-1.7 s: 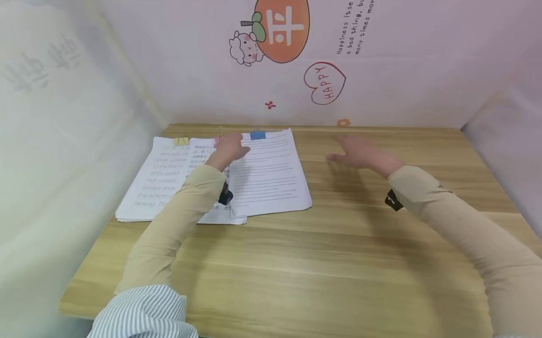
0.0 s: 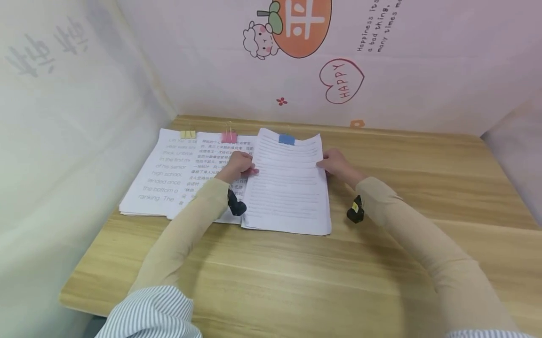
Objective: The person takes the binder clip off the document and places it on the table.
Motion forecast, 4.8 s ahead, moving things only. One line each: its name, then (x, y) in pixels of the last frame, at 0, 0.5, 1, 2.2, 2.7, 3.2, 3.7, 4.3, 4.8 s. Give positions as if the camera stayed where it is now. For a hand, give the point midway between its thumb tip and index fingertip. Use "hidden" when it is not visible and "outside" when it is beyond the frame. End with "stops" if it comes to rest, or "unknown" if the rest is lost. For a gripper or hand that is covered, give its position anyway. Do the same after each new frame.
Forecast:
paper stack with small print: (288, 182) (309, 195) (319, 203) (323, 216) (325, 222) (321, 222) (321, 221) (321, 222) (323, 225)
blue binder clip: (286, 140) (307, 148) (315, 154) (314, 161) (313, 164) (313, 165) (314, 163) (311, 157) (309, 155)
left hand: (258, 162) (277, 172) (286, 181) (300, 152) (319, 151) (321, 151) (321, 149) (319, 143) (315, 140)
right hand: (324, 164) (349, 168) (359, 167) (362, 176) (360, 178) (360, 179) stops

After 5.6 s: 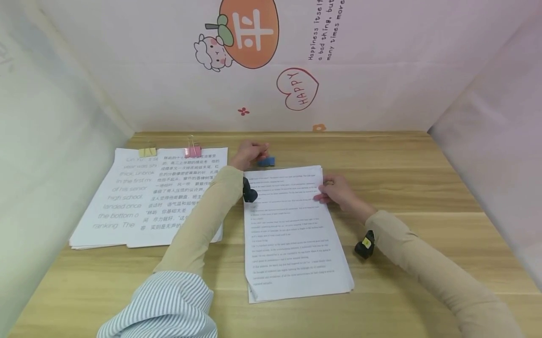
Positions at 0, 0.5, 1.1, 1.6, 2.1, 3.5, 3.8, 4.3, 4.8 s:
paper stack with small print: (291, 232) (292, 233) (293, 233) (325, 218) (376, 207) (398, 208) stops
left hand: (273, 147) (273, 145) (271, 148) (272, 148) (271, 149) (271, 149) (271, 148) (272, 148) (246, 142)
right hand: (324, 185) (324, 187) (327, 186) (361, 175) (414, 171) (433, 177) stops

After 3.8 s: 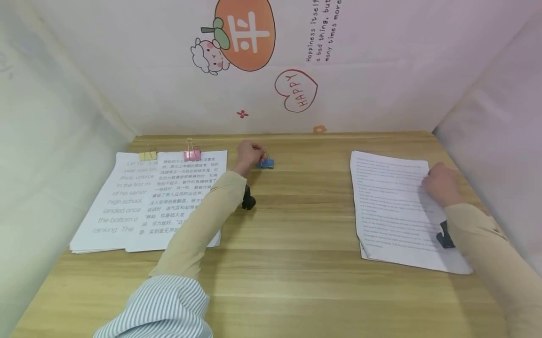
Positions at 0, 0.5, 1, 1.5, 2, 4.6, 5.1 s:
paper stack with Chinese text: (182, 199) (182, 199) (182, 199) (182, 199) (182, 199) (225, 220) (236, 221)
pink binder clip: (192, 155) (192, 155) (192, 155) (192, 155) (192, 155) (233, 164) (243, 165)
left hand: (270, 150) (271, 150) (245, 145) (167, 171) (164, 174) (202, 186) (213, 188)

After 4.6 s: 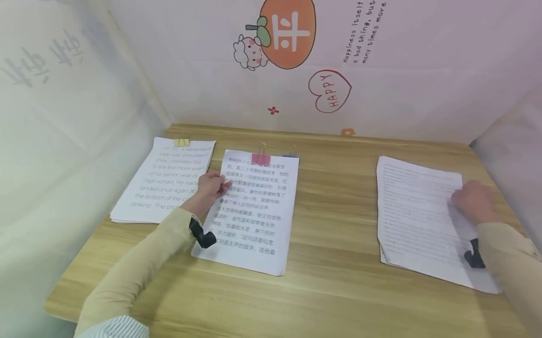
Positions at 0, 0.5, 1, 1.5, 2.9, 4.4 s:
paper stack with Chinese text: (252, 209) (261, 211) (266, 214) (270, 213) (282, 215) (287, 219)
pink binder clip: (261, 159) (270, 160) (273, 160) (277, 161) (288, 161) (290, 166)
left hand: (230, 176) (240, 179) (244, 181) (248, 181) (259, 181) (277, 159)

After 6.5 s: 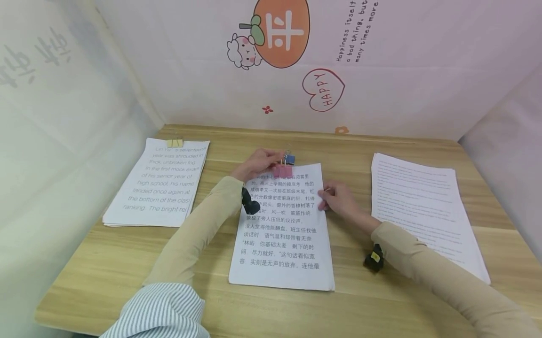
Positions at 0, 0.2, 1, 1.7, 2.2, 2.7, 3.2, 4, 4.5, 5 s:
paper stack with Chinese text: (284, 224) (285, 225) (285, 226) (285, 226) (284, 227) (284, 227) (284, 226) (284, 226) (297, 222) (316, 221)
pink binder clip: (283, 171) (283, 171) (276, 165) (267, 159) stops
left hand: (290, 155) (290, 155) (282, 150) (271, 144) (267, 142) (266, 143) stops
right hand: (323, 192) (324, 193) (326, 194) (326, 195) (327, 195) (326, 195) (326, 195) (326, 195) (340, 191) (358, 190)

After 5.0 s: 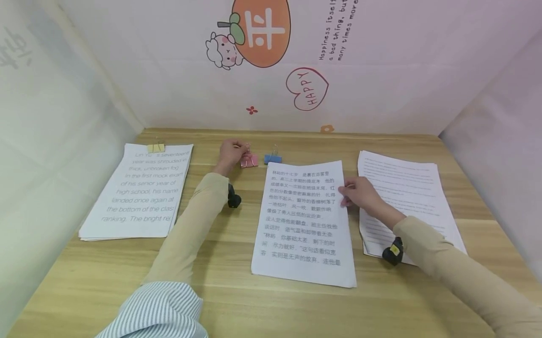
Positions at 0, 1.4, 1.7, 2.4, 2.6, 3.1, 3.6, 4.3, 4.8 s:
paper stack with yellow clip: (138, 191) (138, 191) (138, 191) (138, 191) (138, 188) (138, 187) (138, 188) (140, 192) (152, 198)
left hand: (253, 148) (251, 146) (242, 143) unknown

